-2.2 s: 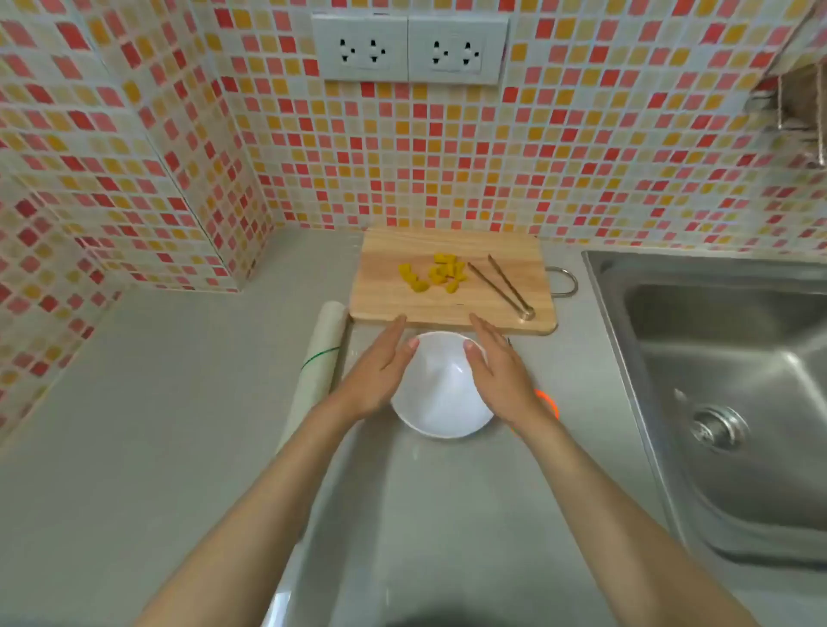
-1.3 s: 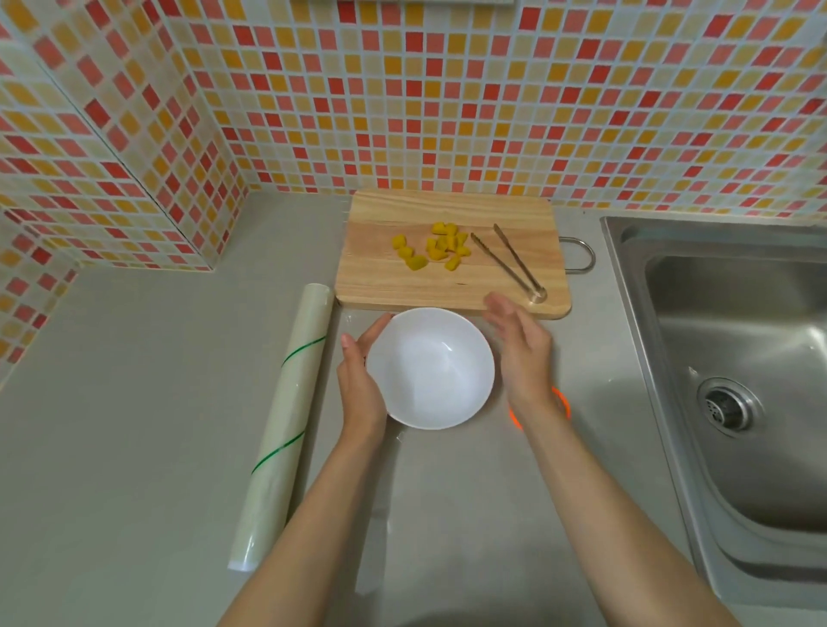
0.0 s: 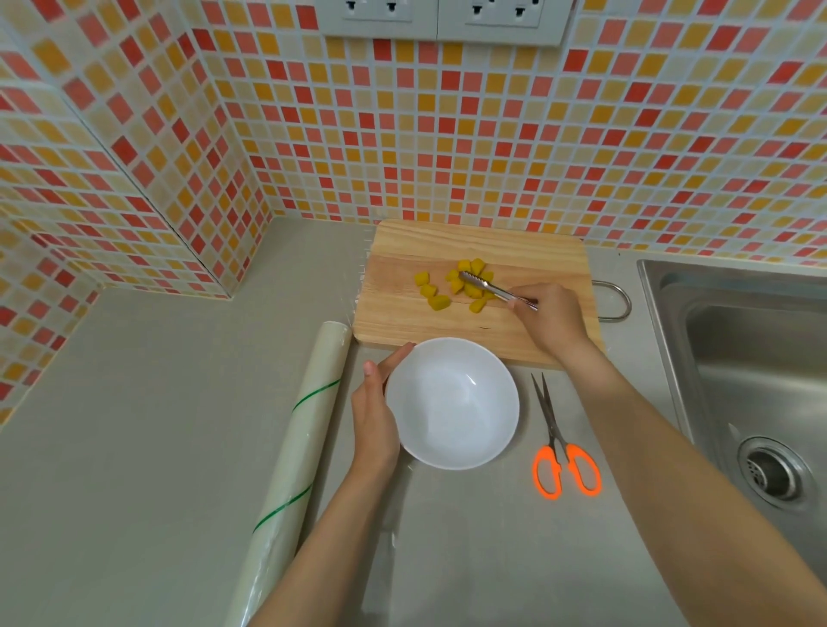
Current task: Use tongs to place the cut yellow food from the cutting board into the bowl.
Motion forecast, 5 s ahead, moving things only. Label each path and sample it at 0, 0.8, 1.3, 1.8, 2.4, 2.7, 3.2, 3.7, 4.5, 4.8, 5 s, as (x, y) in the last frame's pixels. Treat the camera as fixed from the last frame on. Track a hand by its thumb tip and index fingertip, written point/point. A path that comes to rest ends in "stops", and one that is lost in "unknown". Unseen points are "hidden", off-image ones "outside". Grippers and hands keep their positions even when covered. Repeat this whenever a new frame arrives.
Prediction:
metal tongs: (501, 292) (481, 309) (476, 301) (486, 306) (491, 352) (492, 326) (486, 273) (492, 271) (479, 263) (488, 283) (475, 345)
white bowl: (452, 403) (433, 376) (435, 404) (444, 416) (434, 428) (433, 426) (428, 356) (441, 310) (459, 355) (453, 363) (438, 378)
yellow food piece: (470, 279) (458, 316) stops
yellow food piece: hidden hidden hidden (448, 290) (439, 368) stops
yellow food piece: hidden (462, 280) (462, 280) (462, 280) (462, 280) (462, 280) (454, 241) (413, 366) stops
yellow food piece: (439, 303) (439, 303) (439, 303) (439, 303) (439, 303) (439, 303) (439, 303) (439, 303) (435, 242) (441, 254) (422, 333)
yellow food piece: (477, 305) (477, 305) (477, 305) (477, 305) (477, 305) (477, 305) (477, 305) (477, 305) (463, 254) (472, 269) (455, 341)
left hand: (368, 359)/(412, 348) (355, 338)/(394, 328) (355, 366)/(395, 354) (362, 375)/(403, 362) (357, 385)/(396, 373) (354, 383)/(395, 372) (350, 318)/(390, 306) (362, 271)/(400, 260) (381, 317)/(417, 306) (375, 324)/(413, 314) (360, 341)/(398, 329)
right hand: (512, 298)/(507, 292) (491, 328)/(482, 302) (483, 315)/(484, 298) (497, 314)/(491, 308) (499, 382)/(484, 355) (496, 348)/(499, 324) (498, 290)/(489, 278) (503, 295)/(488, 260) (484, 277)/(485, 260) (495, 296)/(495, 274) (489, 366)/(476, 339)

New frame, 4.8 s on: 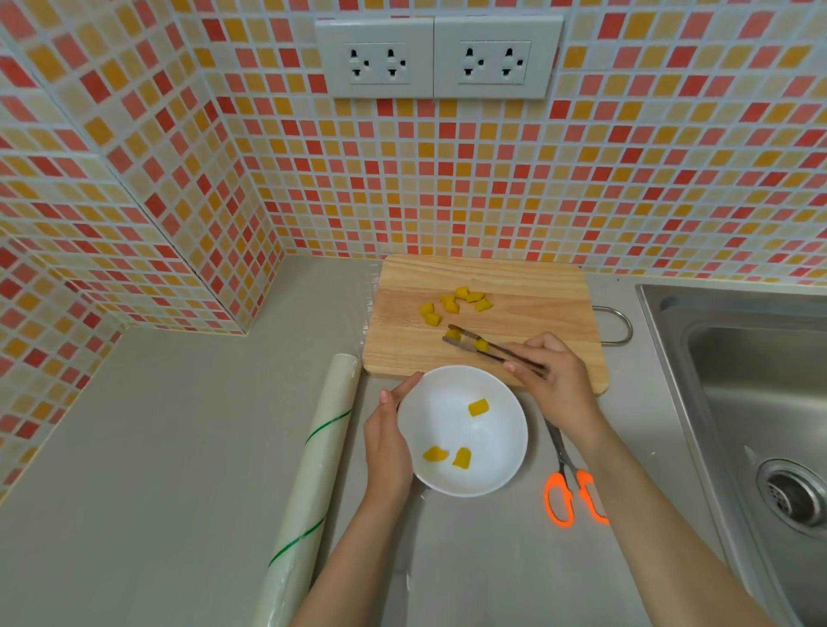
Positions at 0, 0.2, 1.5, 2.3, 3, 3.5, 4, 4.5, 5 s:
metal tongs: (498, 353) (487, 424) (497, 354) (466, 323) (479, 341) (484, 335) (503, 378) (501, 410) (494, 326)
white bowl: (463, 430) (447, 447) (456, 437) (451, 430) (452, 410) (441, 438) (454, 470) (459, 435) (454, 433)
yellow food piece: (452, 335) (434, 419) (422, 445) stops
yellow food piece: (482, 345) (466, 422) (463, 444) (463, 444) (463, 444) hidden hidden hidden hidden
yellow food piece: (474, 296) (474, 296) (469, 323) (413, 471) stops
yellow food piece: (450, 304) (450, 304) (450, 304) (450, 304) (443, 345) (435, 499) stops
yellow food piece: (483, 305) (483, 305) (483, 305) (483, 305) (483, 305) (483, 305) (468, 389) (457, 525) (448, 447)
left hand: (385, 391)/(422, 379) (369, 408)/(407, 395) (384, 394)/(420, 386) (380, 388)/(413, 377) (379, 367)/(413, 357) (368, 399)/(399, 387) (378, 429)/(411, 414) (384, 396)/(417, 383) (379, 394)/(412, 379)
right hand: (504, 362)/(504, 340) (500, 436)/(486, 408) (512, 368)/(508, 351) (472, 331)/(472, 326) (491, 351)/(485, 332) (494, 348)/(494, 324) (516, 389)/(512, 376) (520, 414)/(507, 393) (503, 340)/(507, 323)

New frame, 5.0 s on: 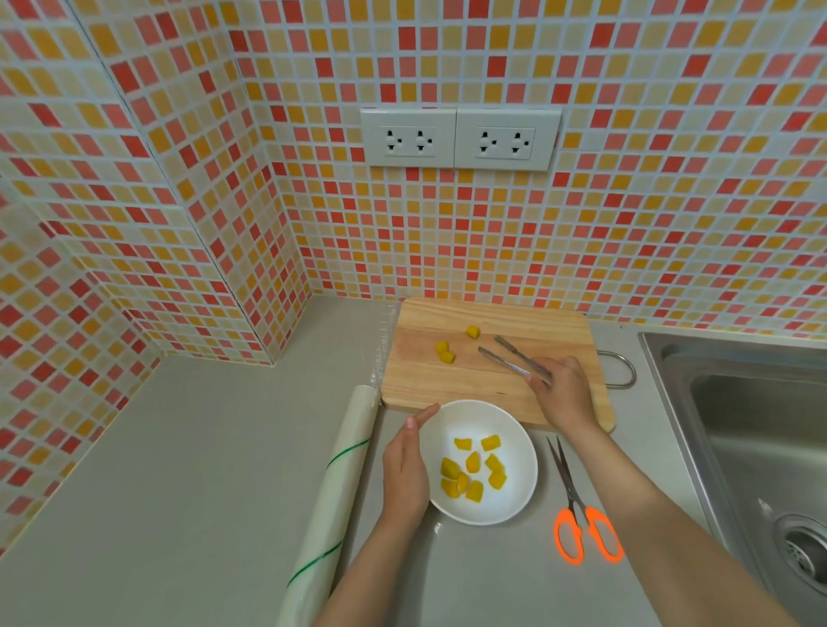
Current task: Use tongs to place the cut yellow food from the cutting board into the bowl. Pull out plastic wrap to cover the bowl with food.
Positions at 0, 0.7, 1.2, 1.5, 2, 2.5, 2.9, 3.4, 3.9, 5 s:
metal tongs: (518, 363) (517, 391) (509, 443) (499, 354) (469, 327) (488, 346) (491, 414) (513, 392) (535, 379) (573, 432)
plastic wrap roll: (327, 517) (327, 517) (327, 517) (327, 517) (327, 517) (327, 517) (327, 517) (327, 517) (327, 517) (404, 487)
white bowl: (477, 462) (490, 527) (463, 452) (458, 430) (472, 415) (490, 451) (455, 443) (446, 437) (465, 446) (470, 544)
yellow food piece: (473, 332) (485, 384) (473, 452) (497, 463) stops
yellow food piece: (442, 346) (442, 346) (442, 346) (442, 346) (442, 346) (457, 331) (442, 398) (436, 430) stops
yellow food piece: (447, 357) (447, 357) (447, 357) (447, 357) (447, 357) (467, 338) (455, 404) (457, 451) stops
left hand: (408, 418)/(439, 407) (420, 459)/(452, 449) (397, 410)/(429, 401) (393, 397)/(425, 389) (406, 380)/(437, 372) (419, 400)/(451, 392) (389, 398)/(421, 389) (379, 397)/(412, 389) (396, 400)/(418, 385) (398, 439)/(403, 416)
right hand: (527, 377)/(531, 361) (529, 401)/(524, 386) (536, 452)/(519, 427) (508, 373)/(505, 349) (472, 338)/(472, 326) (499, 356)/(498, 340) (501, 426)/(493, 401) (520, 410)/(522, 383) (536, 397)/(550, 380) (405, 462)/(409, 450)

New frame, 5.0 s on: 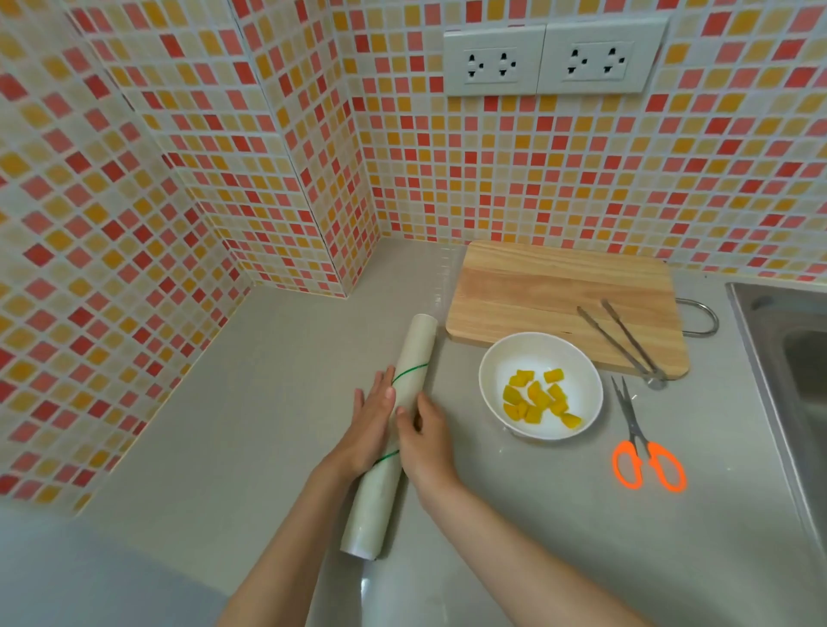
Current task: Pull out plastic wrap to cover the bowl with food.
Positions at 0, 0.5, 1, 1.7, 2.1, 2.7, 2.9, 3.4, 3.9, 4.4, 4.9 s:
plastic wrap roll: (393, 429) (339, 407) (252, 524) (303, 542) (399, 573) (437, 603) (408, 592) (368, 533) (366, 495) (409, 618) (377, 530)
clear plastic wrap sheet: hidden (376, 417) (324, 482) (387, 446) (442, 438) (467, 443) (461, 438) (424, 436) (437, 457) (441, 459) (459, 443)
left hand: (390, 387)/(395, 365) (359, 359)/(352, 311) (285, 430)/(276, 385) (375, 402)/(344, 344) (435, 406)/(401, 335) (448, 406)/(438, 367) (435, 378)/(431, 351) (384, 337)/(422, 359) (400, 340)/(389, 312) (428, 362)/(427, 313) (410, 385)/(393, 325)
right hand: (398, 409)/(402, 397) (380, 362)/(381, 365) (340, 406)/(335, 411) (391, 388)/(388, 395) (469, 347)/(463, 367) (500, 345)/(492, 367) (502, 342)/(493, 364) (426, 440)/(399, 447) (466, 467)/(466, 482) (476, 385)/(427, 407) (516, 369)/(505, 395)

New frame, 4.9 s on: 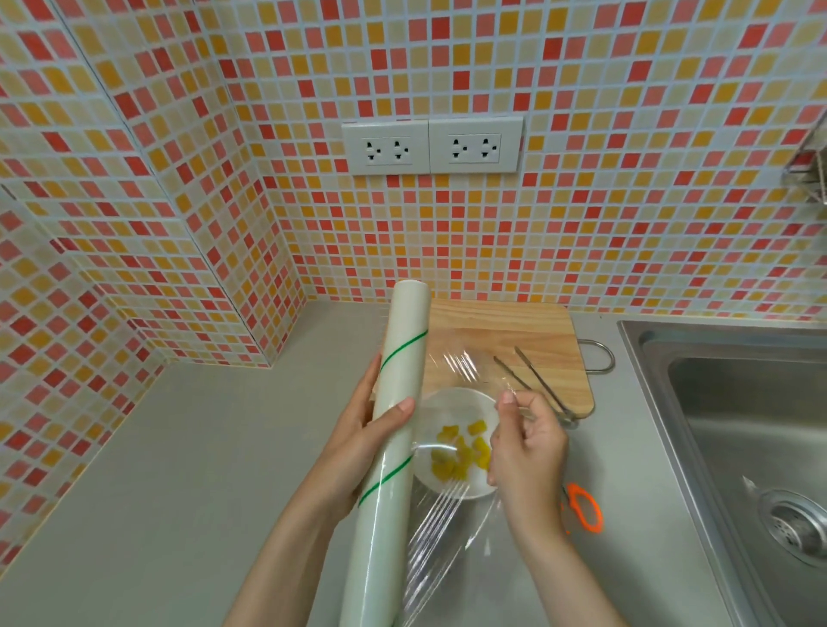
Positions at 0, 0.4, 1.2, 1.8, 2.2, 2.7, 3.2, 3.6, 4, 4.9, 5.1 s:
plastic wrap roll: (389, 463) (373, 453) (365, 443) (369, 460) (379, 458) (385, 448) (387, 457) (373, 453) (386, 449) (389, 456) (364, 453)
white bowl: (460, 442) (460, 442) (460, 442) (460, 442) (460, 442) (460, 442) (460, 442) (460, 442) (462, 399) (469, 427) (457, 426)
clear plastic wrap sheet: (456, 459) (448, 452) (454, 445) (455, 450) (462, 445) (464, 435) (466, 439) (450, 422) (461, 421) (466, 438) (450, 436)
left hand: (413, 404)/(397, 353) (401, 398)/(392, 371) (382, 374)/(383, 338) (390, 396)/(386, 361) (402, 393)/(397, 360) (407, 390)/(403, 358) (407, 399)/(402, 367) (393, 393)/(386, 362) (405, 390)/(397, 360) (400, 415)/(389, 367) (383, 412)/(359, 369)
right hand: (506, 392)/(496, 415) (503, 378)/(497, 398) (534, 390)/(531, 417) (507, 411)/(493, 401) (500, 410)/(502, 434) (517, 358)/(506, 341) (529, 377)/(483, 380) (566, 402)/(528, 374) (537, 408)/(522, 394) (519, 399)/(506, 392) (507, 396)/(493, 389)

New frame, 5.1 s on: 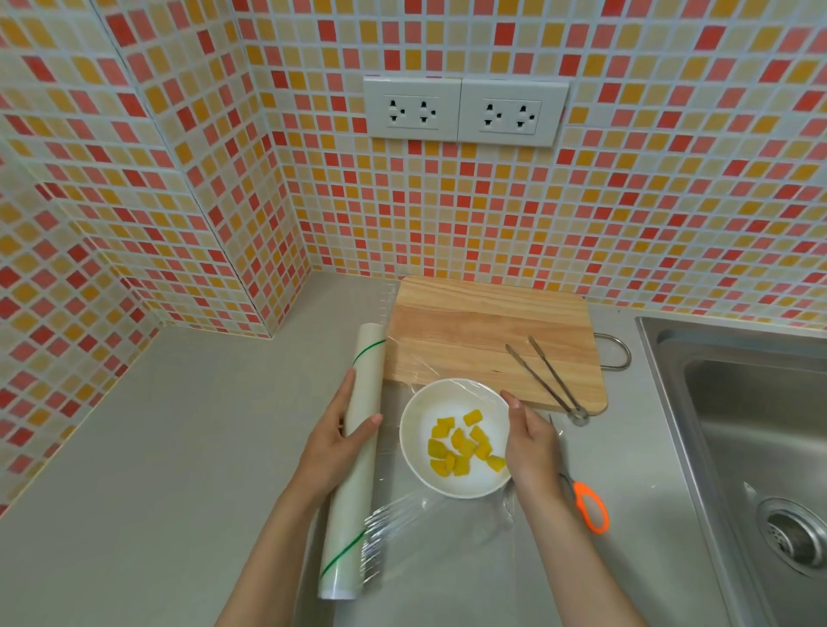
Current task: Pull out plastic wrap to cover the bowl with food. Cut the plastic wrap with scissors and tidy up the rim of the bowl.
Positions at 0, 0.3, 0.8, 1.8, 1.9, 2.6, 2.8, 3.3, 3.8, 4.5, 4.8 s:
plastic wrap roll: (355, 458) (348, 459) (330, 465) (371, 419) (384, 409) (376, 409) (371, 422) (361, 505) (351, 476) (317, 423) (318, 478)
orange-handled scissors: (574, 486) (574, 486) (529, 512) (547, 618) outside (420, 573) (405, 587) outside (351, 565) (306, 443) (321, 464)
white bowl: (459, 438) (460, 438) (482, 408) stops
clear plastic wrap sheet: (450, 446) (449, 448) (473, 419) stops
left hand: (378, 414)/(354, 365) (369, 407)/(351, 363) (328, 427)/(327, 374) (370, 383)/(356, 355) (381, 374)/(368, 347) (374, 375)/(360, 343) (366, 388)/(353, 356) (355, 463)/(346, 427) (344, 437)/(334, 404) (304, 384)/(295, 353) (308, 435)/(304, 401)
right hand: (513, 401)/(498, 392) (517, 402)/(498, 392) (525, 428)/(525, 414) outside/(526, 607) outside (387, 565)/(412, 568) (374, 570)/(398, 571) (357, 613)/outside (340, 516)/(365, 552) (305, 396)/(324, 432) (314, 419)/(326, 458)

